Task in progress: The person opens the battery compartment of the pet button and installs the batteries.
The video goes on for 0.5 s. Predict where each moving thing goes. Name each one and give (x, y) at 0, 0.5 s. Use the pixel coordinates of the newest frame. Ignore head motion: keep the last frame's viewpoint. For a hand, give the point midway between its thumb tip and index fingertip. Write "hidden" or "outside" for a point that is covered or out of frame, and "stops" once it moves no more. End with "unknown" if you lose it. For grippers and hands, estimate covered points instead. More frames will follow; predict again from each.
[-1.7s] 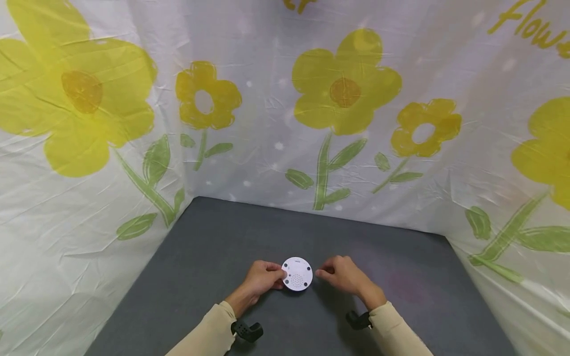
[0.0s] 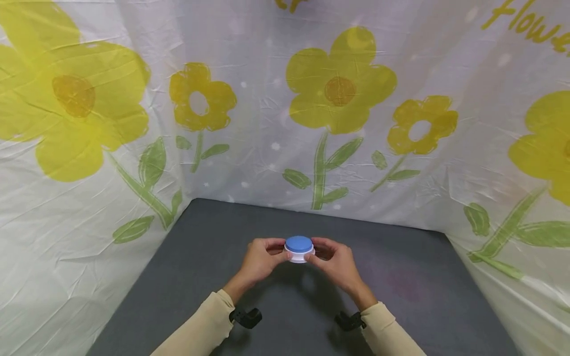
round white and blue pet button: (298, 249) (296, 261)
left hand: (285, 248) (284, 260)

